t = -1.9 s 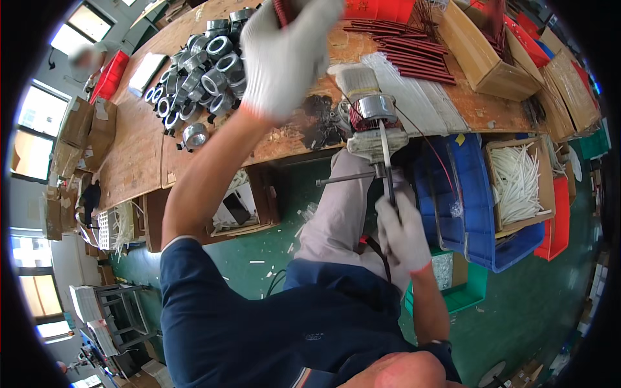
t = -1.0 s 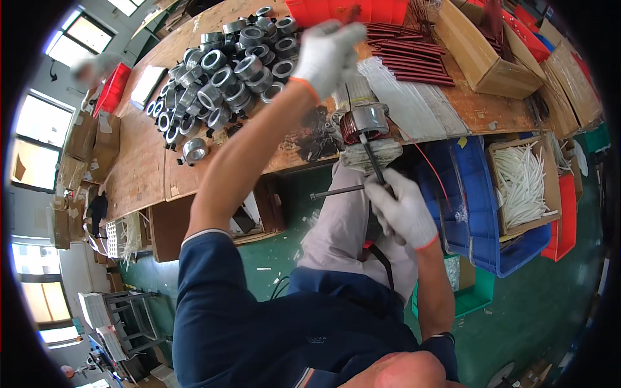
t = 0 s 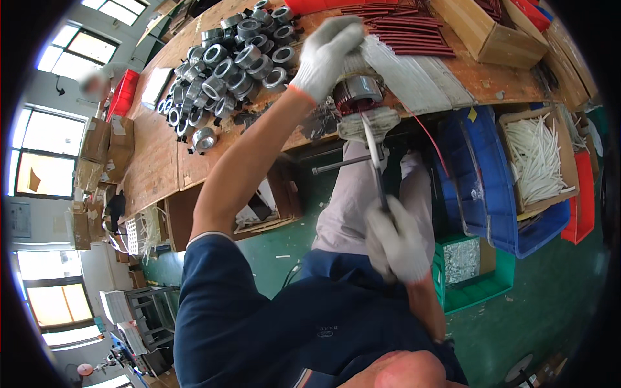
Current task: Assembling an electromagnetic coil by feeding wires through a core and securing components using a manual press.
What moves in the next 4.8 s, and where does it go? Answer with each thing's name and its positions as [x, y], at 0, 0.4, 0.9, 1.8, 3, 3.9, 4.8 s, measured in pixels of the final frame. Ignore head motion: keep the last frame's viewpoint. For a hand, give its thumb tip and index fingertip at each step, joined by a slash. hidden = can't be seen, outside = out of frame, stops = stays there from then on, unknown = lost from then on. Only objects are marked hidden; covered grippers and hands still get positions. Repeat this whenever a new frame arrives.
hook tool with white tip and black shaft: [379, 184] [383, 181] [403, 257] [393, 233] [370, 191] [400, 276] [364, 138]
coiled red wire: [379, 93] [342, 5] [413, 199] [441, 146] hidden [392, 227] [309, 34]
left hand: [355, 27]/[359, 20] [382, 15]/[371, 18] [379, 221]/[402, 156] [421, 188]/[422, 135] [374, 59]/[361, 42] [361, 215]/[376, 183] [335, 28]/[333, 39]
right hand: [368, 229]/[366, 223] [377, 205]/[377, 212] [381, 288]/[382, 288] [384, 246]/[382, 249] [365, 229]/[363, 231] [391, 300]/[388, 305] [367, 159]/[353, 176]

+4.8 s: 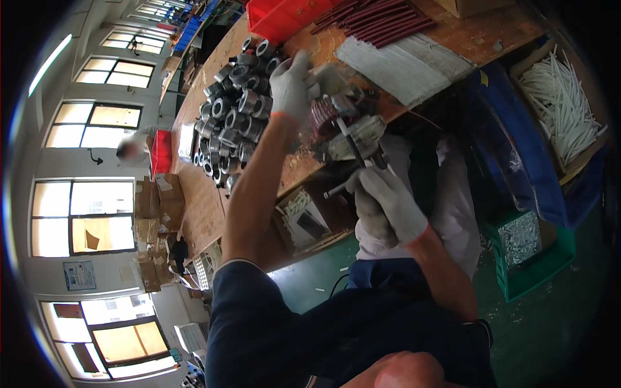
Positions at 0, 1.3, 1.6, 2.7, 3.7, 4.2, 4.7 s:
hook tool with white tip and black shaft: [356, 152] [358, 162] [401, 249] [392, 191] [355, 144] [429, 226] [384, 205]
coiled red wire: [282, 68] [306, 69] [309, 75] [328, 115] stops
left hand: [302, 52]/[307, 62] [325, 78]/[320, 63] [341, 109]/[331, 75] [390, 27]/[374, 28] [314, 63]/[314, 71] [456, 149]/[424, 128] [308, 112]/[311, 79]
right hand: [364, 173]/[356, 192] [354, 177]/[357, 189] [404, 267]/[396, 271] [393, 207]/[395, 212] [360, 172]/[355, 185] [423, 252]/[425, 250] [393, 238]/[387, 256]

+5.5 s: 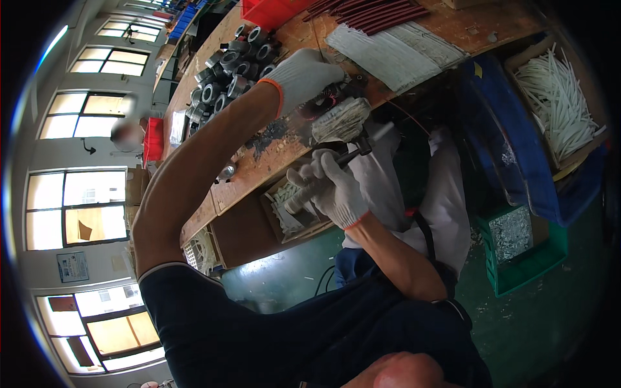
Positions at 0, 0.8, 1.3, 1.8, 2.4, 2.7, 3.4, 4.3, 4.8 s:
hook tool with white tip and black shaft: [345, 159] [467, 133] [424, 38] [430, 33] [423, 34] [426, 35] [446, 88] [422, 150] [437, 111]
metal ring core with red windings: [322, 98] [258, 115] [260, 23] hidden hidden hidden hidden hidden hidden
coiled red wire: [318, 103] [252, 120] [263, 26] hidden hidden hidden hidden hidden hidden
metal ring core with black bracket: hidden hidden hidden hidden hidden [232, 3] [293, 81] [309, 90] [306, 95]
left hand: [343, 74]/[334, 83] [269, 134]/[253, 89] [258, 19]/[259, 16] [219, 21]/[216, 17] [240, 50]/[240, 40] [241, 7]/[235, 6] [317, 84]/[322, 69] [325, 93]/[320, 84] [324, 102]/[315, 85]
right hand: [332, 157]/[317, 151] [438, 112]/[427, 92] [416, 50]/[420, 53] [417, 46]/[421, 50] [412, 46]/[417, 52] [414, 46]/[421, 54] [424, 102]/[419, 97] [395, 161]/[389, 159] [389, 166]/[380, 163]

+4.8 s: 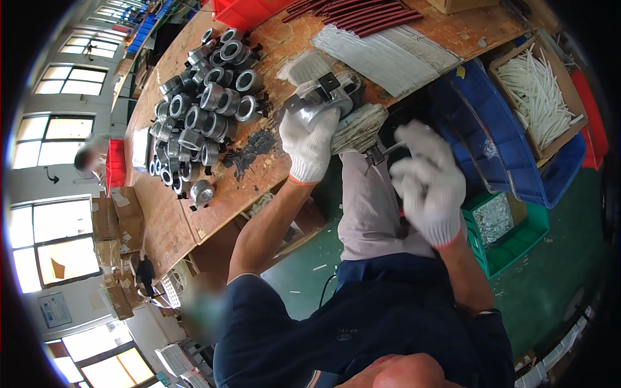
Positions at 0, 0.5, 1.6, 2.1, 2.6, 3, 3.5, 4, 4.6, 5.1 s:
hook tool with white tip and black shaft: [439, 117] [447, 82] [483, 247] [523, 254] [468, 151] [469, 144] [447, 233] [259, 269] [264, 220] [489, 171]
coiled red wire: hidden hidden [430, 247] [454, 275] [414, 201] [390, 198] [383, 262] [252, 259] [222, 261] [450, 250]
metal vise handle: [388, 150] [373, 167] [368, 166] stops
left hand: [330, 111]/[316, 92] [386, 184]/[375, 163] [474, 170]/[481, 168] [401, 132]/[424, 129] [344, 124]/[308, 87] [280, 94]/[322, 87] [310, 95]/[329, 88] [322, 110]/[332, 105] [318, 107]/[327, 81] [305, 102]/[322, 83]
right hand: [407, 178]/[400, 176] [426, 93]/[419, 88] [467, 229]/[464, 227] [505, 244]/[503, 228] [441, 149]/[434, 142] [443, 140]/[437, 133] [416, 229]/[407, 197] [283, 244]/[285, 231] [273, 262]/[278, 236] [455, 180]/[450, 172]

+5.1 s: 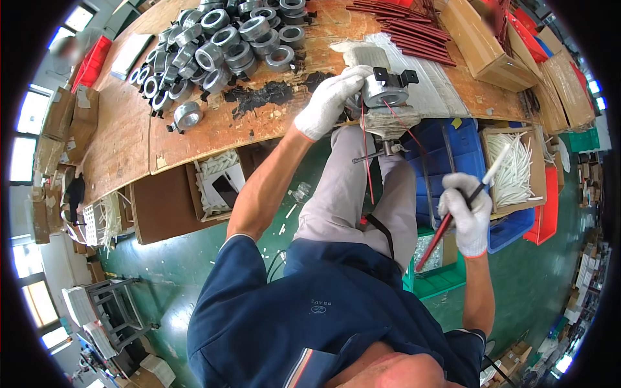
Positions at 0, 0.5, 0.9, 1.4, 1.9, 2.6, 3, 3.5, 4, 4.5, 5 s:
hook tool with white tip and black shaft: [475, 193] [451, 209] [298, 243] [346, 12] [426, 181] [401, 126] [392, 206] [421, 255] [383, 278] [380, 212] [395, 141]
coiled red wire: [435, 242] [407, 244] [303, 233] [317, 16] [344, 30] [344, 30] [392, 120] [466, 175] [386, 252] [229, 150] outside
left hand: [355, 79]/[370, 72] [363, 83]/[369, 73] [367, 84]/[377, 77] [375, 98]/[384, 90] [357, 76]/[366, 76] [363, 93]/[374, 92] [357, 71]/[369, 69] [360, 72]/[370, 75] [381, 274]/[391, 222] [251, 211]/[284, 207] outside/[309, 5]
right hand: [448, 191]/[445, 184] [427, 221]/[420, 204] [342, 213]/[351, 205] [339, 27]/[359, 38] [427, 195]/[419, 171] [401, 153]/[394, 140] [381, 238]/[379, 234] [411, 286]/[409, 281] [370, 297]/[370, 289] [369, 233]/[373, 231] [404, 164]/[391, 169]

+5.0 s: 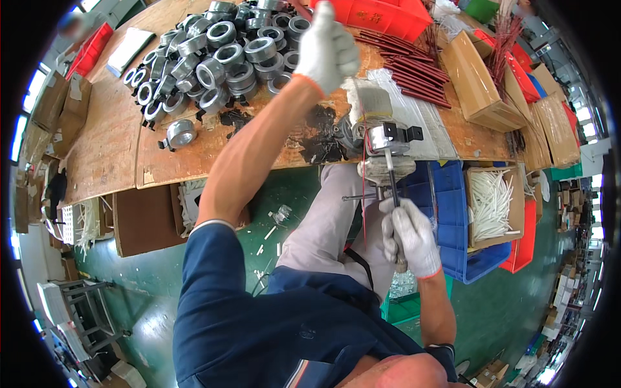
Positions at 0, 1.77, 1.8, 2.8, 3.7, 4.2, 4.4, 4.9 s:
hook tool with white tip and black shaft: [394, 187] [363, 283] [363, 276] [394, 295] [395, 181] [395, 295] [390, 293] [390, 191]
coiled red wire: [301, 10] [422, 288] [417, 290] [436, 213] [316, 1] [428, 229] [343, 279] [296, 18]
left hand: [335, 9]/[337, 38] [377, 271]/[380, 256] [372, 269]/[370, 251] [367, 168]/[360, 114] [364, 16]/[345, 43] [393, 144]/[392, 111] [385, 278]/[381, 243] [376, 13]/[372, 39]
right hand: [400, 211]/[386, 212] [354, 295]/[352, 300] [356, 288]/[355, 293] [383, 320]/[380, 320] [390, 213]/[386, 215] [383, 320]/[382, 317] [376, 305]/[383, 304] [379, 217]/[380, 218]

